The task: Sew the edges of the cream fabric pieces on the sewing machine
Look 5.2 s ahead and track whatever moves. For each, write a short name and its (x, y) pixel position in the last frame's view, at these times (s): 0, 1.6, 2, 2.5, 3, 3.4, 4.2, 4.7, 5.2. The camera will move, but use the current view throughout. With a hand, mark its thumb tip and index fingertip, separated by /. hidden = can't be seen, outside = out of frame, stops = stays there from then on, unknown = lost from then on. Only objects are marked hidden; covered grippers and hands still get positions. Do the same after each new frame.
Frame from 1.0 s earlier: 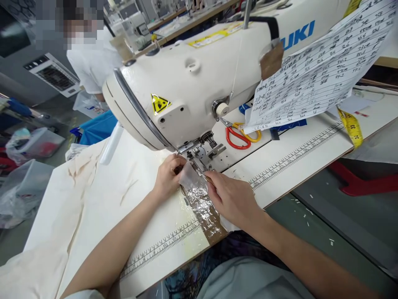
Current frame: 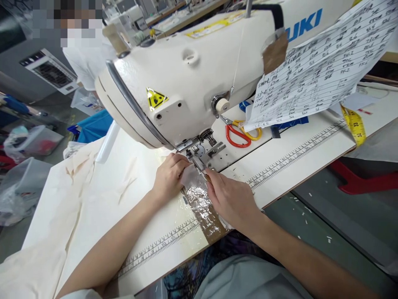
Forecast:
wooden-handled awl: (203, 173) (242, 234) (248, 221) (237, 207) (223, 195) (218, 189) (186, 223) (218, 184) (203, 175)
cream fabric piece: (197, 184) (218, 239) (221, 224) (215, 214) (210, 207) (208, 202) (193, 217) (199, 189) (190, 184)
left hand: (189, 166)/(191, 167) (188, 180)/(194, 165) (186, 174)/(193, 165) (184, 173)/(191, 164) (185, 174)/(192, 164) (188, 177)/(193, 168) (188, 166)/(192, 167) (184, 164)/(186, 168) (185, 163)/(187, 166)
right hand: (211, 182)/(207, 172) (236, 242)/(228, 235) (240, 228)/(232, 219) (230, 210)/(222, 203) (221, 199)/(213, 193) (218, 192)/(210, 189) (194, 225)/(175, 218) (223, 189)/(213, 181) (210, 183)/(205, 175)

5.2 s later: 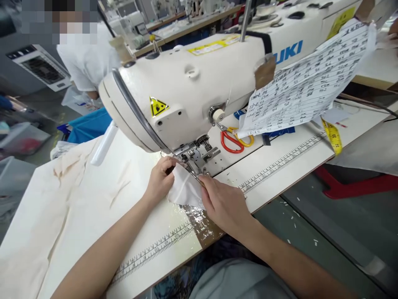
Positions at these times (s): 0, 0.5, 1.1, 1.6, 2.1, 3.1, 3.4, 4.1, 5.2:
wooden-handled awl: (198, 179) (197, 176) (196, 175) (196, 176) (196, 175) (224, 214) (222, 225) (221, 216) (207, 200)
cream fabric piece: (185, 188) (185, 187) (186, 188) (188, 187) (186, 186) (206, 211) (202, 210) (204, 204) (194, 193)
left hand: (181, 167)/(183, 169) (181, 166)/(184, 168) (185, 166)/(183, 168) (184, 168)/(182, 168) (182, 168)/(180, 169) (191, 183)/(193, 171) (190, 187)/(192, 172) (192, 189)/(191, 171) (187, 184)/(189, 169)
right hand: (205, 187)/(200, 179) (205, 186)/(200, 179) (204, 185)/(199, 177) (204, 185)/(199, 178) (204, 185)/(200, 179) (234, 222)/(221, 212) (231, 231)/(218, 220) (233, 221)/(223, 221) (219, 205)/(215, 214)

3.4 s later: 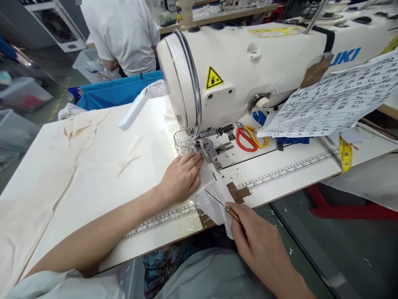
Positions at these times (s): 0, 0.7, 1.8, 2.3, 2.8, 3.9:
wooden-handled awl: (228, 210) (228, 203) (216, 186) (217, 185) (236, 191) (245, 190)
cream fabric piece: (210, 194) (212, 189) (203, 177) (197, 173) (189, 156) (180, 144)
right hand: (236, 217)/(225, 206) (240, 208)/(229, 208) (228, 193)/(223, 200) (223, 192)/(217, 197) (239, 196)/(234, 202) (242, 194)/(236, 191)

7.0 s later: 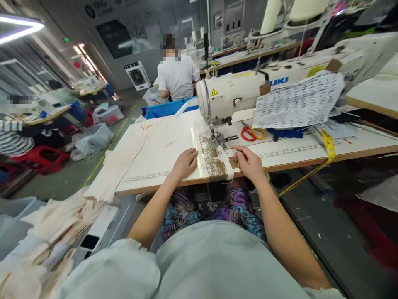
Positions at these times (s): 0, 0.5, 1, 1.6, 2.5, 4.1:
wooden-handled awl: (235, 149) (237, 152) (235, 153) (234, 150) (201, 144) hidden
cream fabric piece: (121, 158) (121, 158) (121, 158) (125, 158) (204, 162) (230, 185)
left hand: (196, 158)/(199, 152) (193, 168)/(196, 163) (173, 176)/(179, 168) (130, 159)/(131, 160) (207, 164)/(207, 166) (212, 154)/(211, 144)
right hand: (237, 153)/(232, 148) (237, 154)/(231, 149) (235, 155)/(231, 150) (233, 154)/(234, 148) (196, 144)/(196, 145) unknown

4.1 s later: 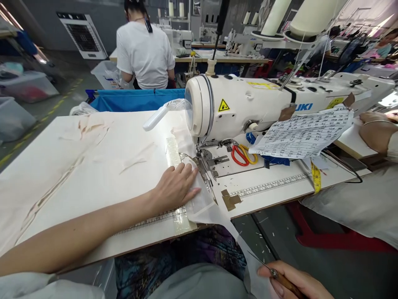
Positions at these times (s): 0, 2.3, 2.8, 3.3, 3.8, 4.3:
wooden-handled awl: hidden (281, 280) (280, 273) (278, 266) (264, 249) (246, 230)
cream fabric piece: (215, 214) hidden hidden (252, 206) (234, 201) (222, 192)

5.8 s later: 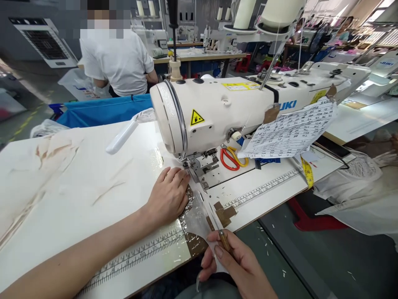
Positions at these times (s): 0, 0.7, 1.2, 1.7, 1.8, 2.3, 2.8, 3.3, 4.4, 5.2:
wooden-handled awl: (223, 238) (225, 232) (228, 232) (208, 202) (205, 199) (196, 185) (196, 184) (196, 184) (195, 181) (201, 178)
cream fabric piece: (200, 216) (203, 211) (195, 197) (188, 193) (194, 201) (193, 198) (190, 196) (190, 196) (189, 194) (189, 192)
left hand: (186, 188)/(189, 175) (187, 191)/(189, 178) (177, 178)/(187, 174) (170, 176)/(185, 170) (174, 177)/(184, 171) (184, 170)/(182, 174) (184, 170)/(181, 173) (183, 171)/(182, 173) (184, 170)/(181, 171) (183, 173)/(181, 170)
right hand: (215, 240)/(207, 241) (216, 235)/(208, 232) (224, 248)/(201, 238) (197, 248)/(184, 231) (209, 243)/(193, 223) (203, 195)/(198, 187) (202, 193)/(197, 187) (202, 193)/(197, 187) (200, 192)/(196, 182) (200, 196)/(199, 190)

